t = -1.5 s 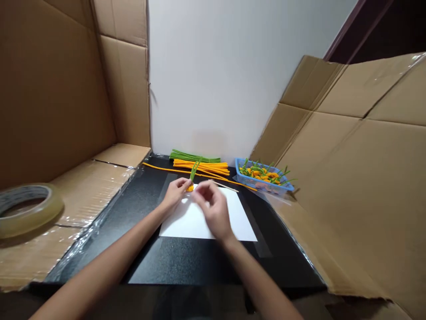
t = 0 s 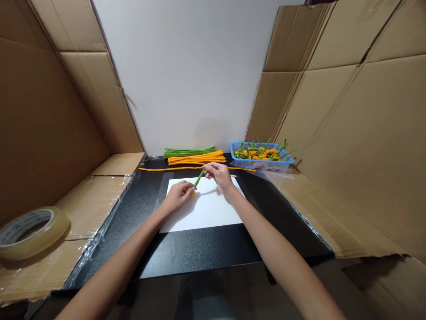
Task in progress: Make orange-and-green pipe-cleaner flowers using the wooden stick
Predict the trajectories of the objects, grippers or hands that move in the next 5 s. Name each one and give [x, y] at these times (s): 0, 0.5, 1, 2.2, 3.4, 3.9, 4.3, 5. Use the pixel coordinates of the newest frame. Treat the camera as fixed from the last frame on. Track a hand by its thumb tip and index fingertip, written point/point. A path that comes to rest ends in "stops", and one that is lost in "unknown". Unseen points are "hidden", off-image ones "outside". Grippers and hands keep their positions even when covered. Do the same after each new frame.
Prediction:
left hand: [196, 189]/[197, 192] [194, 184]/[192, 184] [196, 188]/[190, 183] [193, 185]/[188, 176] [194, 185]/[191, 181] [196, 188]/[192, 182] stops
right hand: [204, 166]/[203, 168] [194, 179]/[195, 175] [193, 178]/[197, 178] [190, 182]/[188, 180] [195, 185]/[192, 187] [196, 183]/[193, 186] stops

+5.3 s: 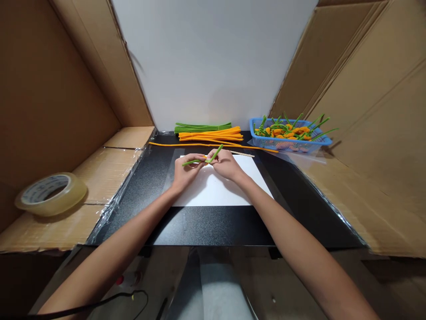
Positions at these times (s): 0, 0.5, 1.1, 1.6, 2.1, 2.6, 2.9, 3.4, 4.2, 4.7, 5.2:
orange pipe-cleaner flower with green stem: [208, 161] [208, 159] [206, 156] [207, 156] [202, 160] [204, 156] [207, 156] [205, 154] [201, 161] [203, 154] [200, 154]
left hand: [209, 163]/[207, 161] [208, 162]/[207, 159] [206, 160]/[204, 156] [207, 162]/[206, 157] [204, 164]/[203, 163] [205, 161]/[202, 160] [204, 158]/[203, 159] [200, 155]/[199, 159] [203, 160]/[201, 161] [199, 154]/[200, 160] [199, 155]/[196, 154]
right hand: [211, 161]/[208, 163] [206, 159]/[210, 161] [204, 157]/[207, 158] [205, 157]/[204, 155] [203, 162]/[202, 160] [204, 159]/[204, 157] [205, 156]/[206, 155] [201, 156]/[204, 156] [205, 160]/[195, 160] [203, 154]/[202, 156] [199, 155]/[198, 156]

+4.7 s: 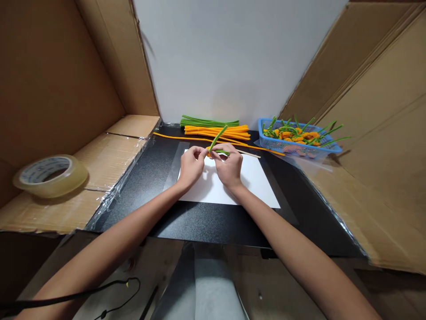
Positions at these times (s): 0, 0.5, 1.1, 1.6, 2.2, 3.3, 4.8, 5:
left hand: [206, 150]/[207, 155] [206, 150]/[203, 149] [211, 152]/[207, 149] [213, 154]/[208, 149] [210, 151]/[207, 151] [209, 153]/[206, 148] [213, 153]/[208, 152] [214, 154]/[210, 153]
right hand: [212, 149]/[209, 151] [208, 150]/[206, 151] [210, 149]/[211, 152] [211, 147]/[213, 143] [212, 152]/[207, 150] [212, 152]/[206, 154] [211, 153]/[215, 155] [215, 155]/[218, 156]

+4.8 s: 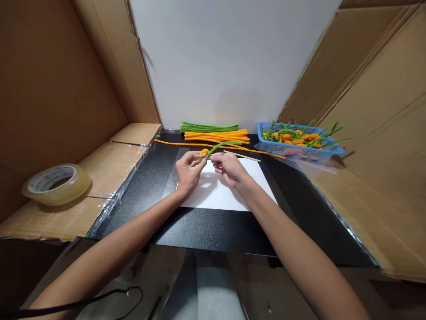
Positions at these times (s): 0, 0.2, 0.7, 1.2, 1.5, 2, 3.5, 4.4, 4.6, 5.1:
orange pipe-cleaner flower with green stem: [211, 151] [214, 153] [212, 154] [207, 151] [211, 154] [209, 152] [205, 163] [209, 158] [214, 151] [211, 156]
left hand: [210, 158]/[205, 157] [212, 159]/[208, 158] [211, 161]/[209, 158] [211, 159]/[207, 156] [212, 161]/[207, 157] [212, 160]/[206, 156] [206, 161]/[205, 161] [209, 156]/[203, 154] [211, 162]/[211, 160] [210, 165]/[211, 164]
right hand: [209, 158]/[213, 160] [212, 161]/[216, 161] [211, 158]/[210, 162] [212, 155]/[210, 160] [211, 154]/[211, 155] [212, 154]/[214, 155] [206, 159]/[210, 161] [211, 158]/[215, 153] [215, 155]/[216, 150] [213, 157]/[211, 150]

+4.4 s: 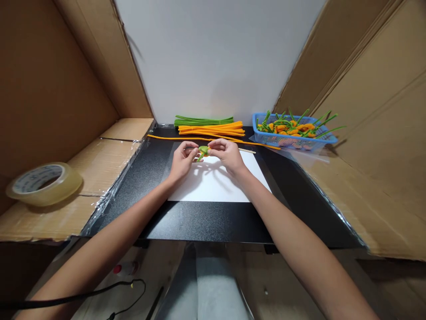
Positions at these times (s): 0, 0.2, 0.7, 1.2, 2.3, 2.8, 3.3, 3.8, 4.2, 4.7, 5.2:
left hand: [203, 149]/[197, 148] [205, 155]/[206, 153] [205, 158]/[206, 157] [204, 154]/[198, 154] [204, 151]/[203, 151] [203, 149]/[202, 150] [205, 146]/[203, 151] [205, 148]/[202, 158] [204, 147]/[203, 150] [200, 147]/[198, 149] [205, 152]/[205, 155]
right hand: [205, 151]/[210, 146] [210, 148]/[210, 143] [207, 150]/[205, 143] [204, 155]/[200, 148] [205, 150]/[205, 148] [200, 149]/[205, 148] [207, 146]/[205, 148] [206, 150]/[201, 153] stops

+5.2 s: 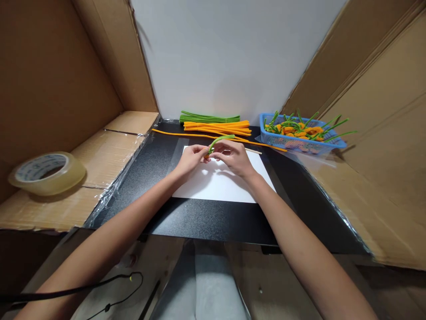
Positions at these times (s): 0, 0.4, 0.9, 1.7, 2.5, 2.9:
left hand: [212, 149]/[212, 153] [212, 151]/[213, 155] [216, 156]/[214, 151] [212, 151]/[210, 145] [208, 146]/[207, 141] [208, 149]/[210, 147]
right hand: [209, 154]/[210, 151] [210, 157]/[212, 154] [212, 148]/[214, 150] [210, 148]/[210, 149] [209, 143]/[212, 148] [207, 155]/[209, 152]

